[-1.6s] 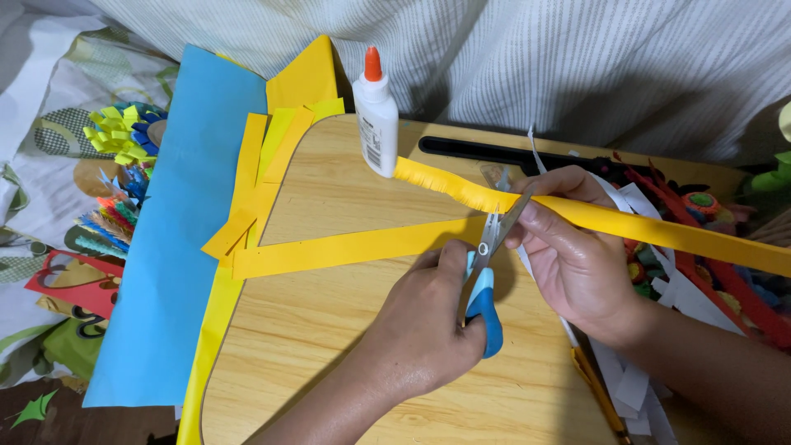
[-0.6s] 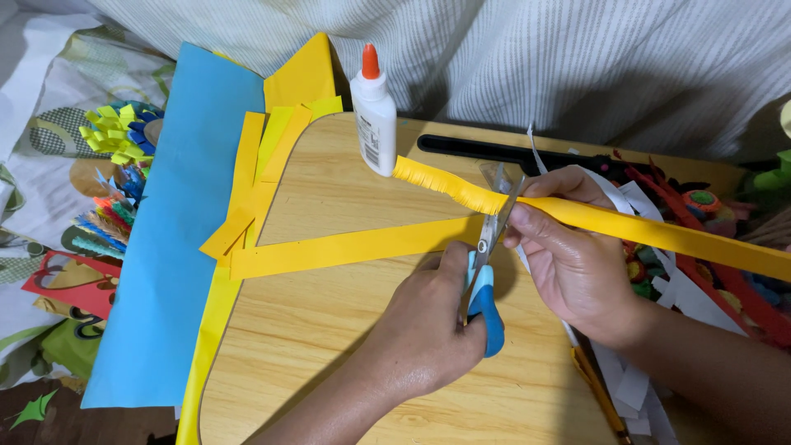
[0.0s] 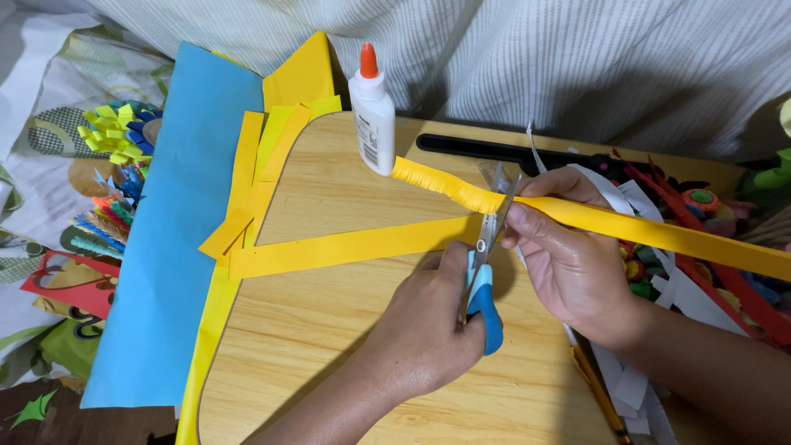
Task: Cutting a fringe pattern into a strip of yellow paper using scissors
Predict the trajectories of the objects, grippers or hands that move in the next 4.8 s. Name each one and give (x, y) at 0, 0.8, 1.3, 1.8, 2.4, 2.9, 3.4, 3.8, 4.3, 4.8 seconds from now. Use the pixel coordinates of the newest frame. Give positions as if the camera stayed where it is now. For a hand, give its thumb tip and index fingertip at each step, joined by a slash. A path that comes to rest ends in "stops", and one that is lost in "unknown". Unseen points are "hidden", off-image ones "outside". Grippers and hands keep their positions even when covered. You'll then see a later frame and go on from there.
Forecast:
blue-handled scissors: (481, 258) (484, 257) (483, 261) (327, 170) (362, 184) (362, 199) (365, 201) (357, 200) (345, 194) (337, 195)
fringed yellow paper strip: (599, 221) (599, 219) (600, 218) (595, 221) (559, 244) (558, 263) (557, 269) (558, 269) (553, 260) (553, 258)
left hand: (472, 316)/(472, 287) (471, 315)/(473, 287) (477, 323)/(472, 286) (385, 202)/(371, 184) (429, 232)/(400, 202) (432, 252)/(403, 220) (437, 257)/(403, 223) (431, 253)/(398, 220) (423, 247)/(389, 214) (413, 250)/(384, 208)
right hand: (513, 212)/(530, 194) (515, 208)/(533, 194) (521, 205)/(536, 193) (521, 204)/(532, 199) (504, 242)/(507, 210) (496, 240)/(489, 231) (474, 266)/(481, 252) (470, 266)/(479, 252) (477, 257)/(486, 242) (479, 257)/(489, 240)

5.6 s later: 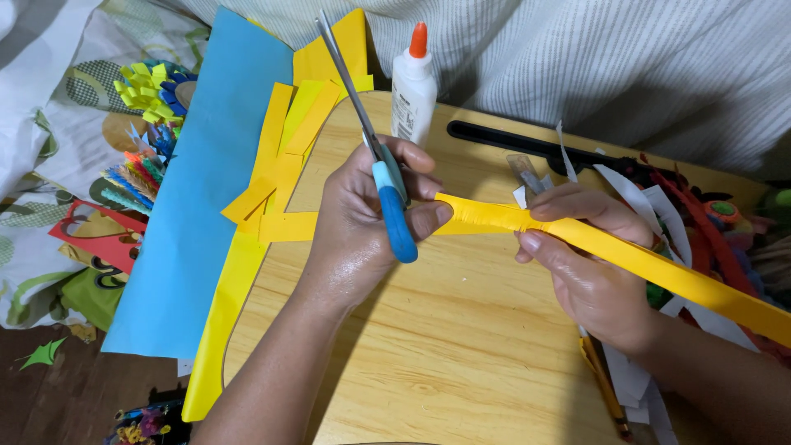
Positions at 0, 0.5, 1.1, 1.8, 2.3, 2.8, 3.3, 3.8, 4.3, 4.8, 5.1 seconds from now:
blue-handled scissors: (376, 151) (373, 150) (368, 147) (356, 145) (443, 206) (515, 255) stops
fringed yellow paper strip: (608, 246) (609, 248) (606, 249) (603, 217) (641, 206) (641, 221) (628, 223) stops
left hand: (451, 211)/(426, 172) (449, 206)/(425, 166) (445, 202)/(420, 161) (436, 199)/(409, 158) (481, 250)/(455, 217) (530, 311)/(508, 276) (529, 305)/(509, 269) (526, 301)/(509, 265) (524, 298)/(508, 275) (518, 298)/(506, 272) (525, 303)/(508, 278)
right hand: (525, 239)/(536, 219) (532, 247)/(535, 220) (537, 240)/(537, 218) (559, 205)/(556, 186) (580, 184)/(594, 169) (573, 196)/(579, 177) (559, 203)/(567, 183) (556, 206)/(565, 187) stops

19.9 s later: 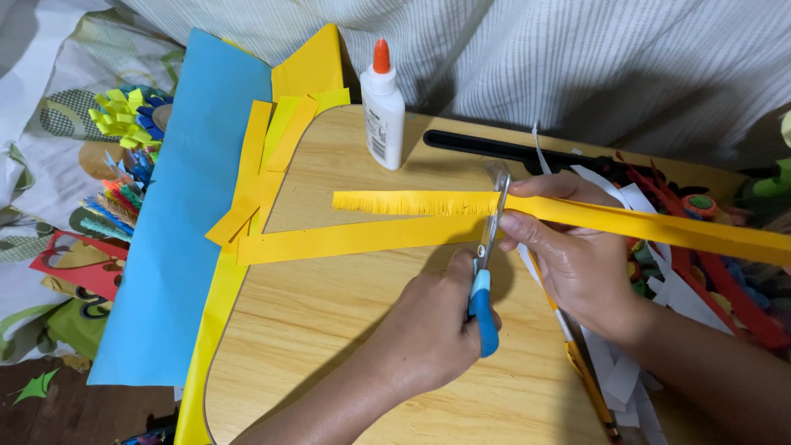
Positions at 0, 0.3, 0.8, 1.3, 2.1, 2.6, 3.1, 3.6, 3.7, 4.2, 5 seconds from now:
left hand: (482, 316)/(487, 281) (488, 318)/(485, 285) (483, 314)/(479, 282) (494, 320)/(481, 290) (494, 321)/(486, 284) (485, 316)/(485, 285) (484, 316)/(481, 286) (501, 322)/(488, 294) (485, 318)/(486, 294) (495, 321)/(489, 285) (490, 317)/(491, 289)

